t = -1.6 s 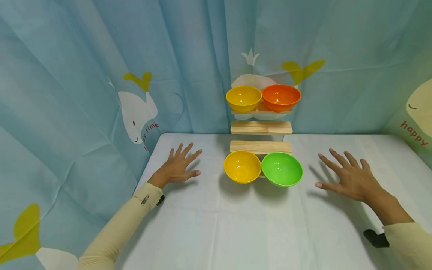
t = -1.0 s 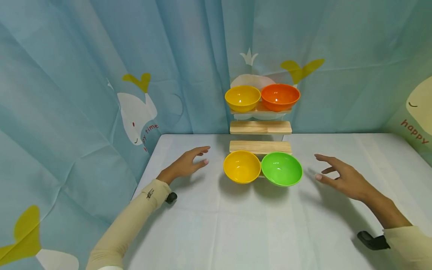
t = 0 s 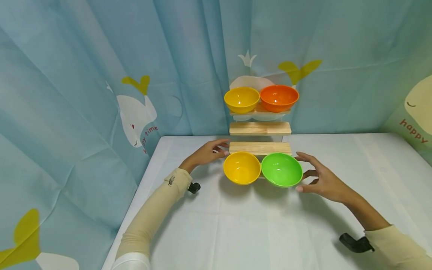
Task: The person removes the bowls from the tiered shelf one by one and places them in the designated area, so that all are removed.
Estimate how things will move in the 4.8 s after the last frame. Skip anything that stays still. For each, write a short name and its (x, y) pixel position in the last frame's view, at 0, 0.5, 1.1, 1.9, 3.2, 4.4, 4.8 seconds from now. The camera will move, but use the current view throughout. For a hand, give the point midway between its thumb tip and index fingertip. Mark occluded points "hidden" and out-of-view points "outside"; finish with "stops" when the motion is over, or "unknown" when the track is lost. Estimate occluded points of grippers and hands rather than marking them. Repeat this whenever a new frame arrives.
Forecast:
green plastic bowl: (281, 170) (281, 170) (282, 170) (282, 170) (283, 170) (283, 180) (275, 188)
right hand: (304, 170) (301, 170) (297, 170) (297, 170) (297, 170) (300, 180) (292, 187)

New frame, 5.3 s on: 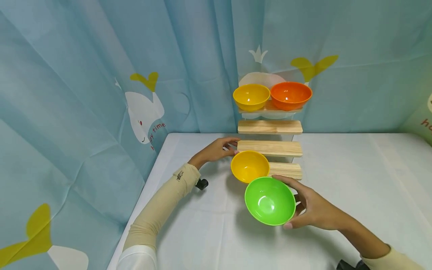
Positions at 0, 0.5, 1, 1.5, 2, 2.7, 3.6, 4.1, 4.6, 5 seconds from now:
green plastic bowl: (270, 201) (256, 211) (243, 213) (234, 213) (227, 213) (220, 212) stops
right hand: (288, 198) (273, 208) (258, 211) (248, 211) (243, 212) (238, 210) (236, 209) (240, 210) (255, 217) (278, 211)

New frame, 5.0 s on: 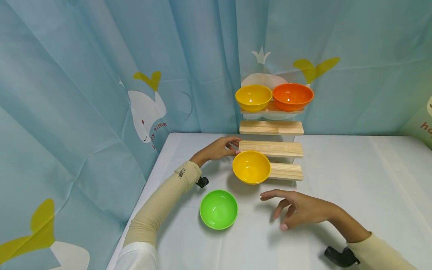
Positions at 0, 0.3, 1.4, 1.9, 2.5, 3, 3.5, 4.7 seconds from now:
yellow plastic bowl: (252, 167) (252, 167) (252, 167) (252, 167) (251, 167) (255, 168) (261, 170) (274, 176)
right hand: (279, 210) (290, 197) (275, 167) (266, 166) (263, 166) (266, 167) (273, 169) (286, 177)

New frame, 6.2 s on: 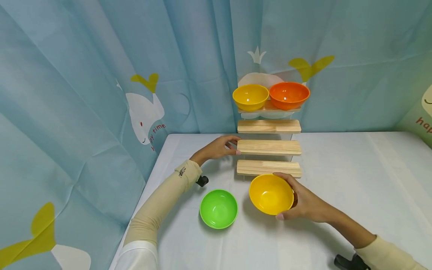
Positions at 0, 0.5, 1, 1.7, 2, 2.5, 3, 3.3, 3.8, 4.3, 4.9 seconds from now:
yellow plastic bowl: (271, 194) (268, 200) (263, 206) (261, 209) (261, 209) (260, 212) stops
right hand: (284, 194) (281, 199) (276, 204) (273, 208) (273, 208) (273, 210) (273, 211) (274, 210) (274, 210) (279, 204) (298, 170)

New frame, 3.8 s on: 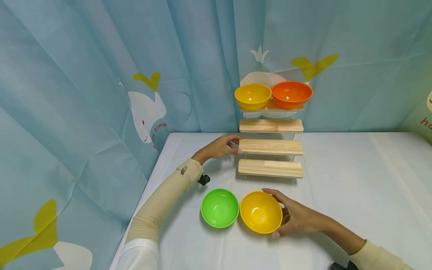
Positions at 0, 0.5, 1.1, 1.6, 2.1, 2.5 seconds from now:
right hand: (276, 210) (281, 204) (301, 170) (317, 138) (326, 112) (321, 98)

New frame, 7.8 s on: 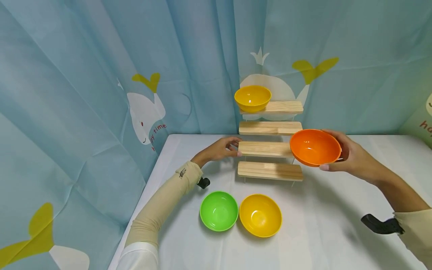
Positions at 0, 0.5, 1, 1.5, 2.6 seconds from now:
orange plastic bowl: (315, 148) (315, 163) (318, 178) (314, 192) (310, 214)
right hand: (329, 149) (329, 164) (331, 179) (328, 191) (325, 212)

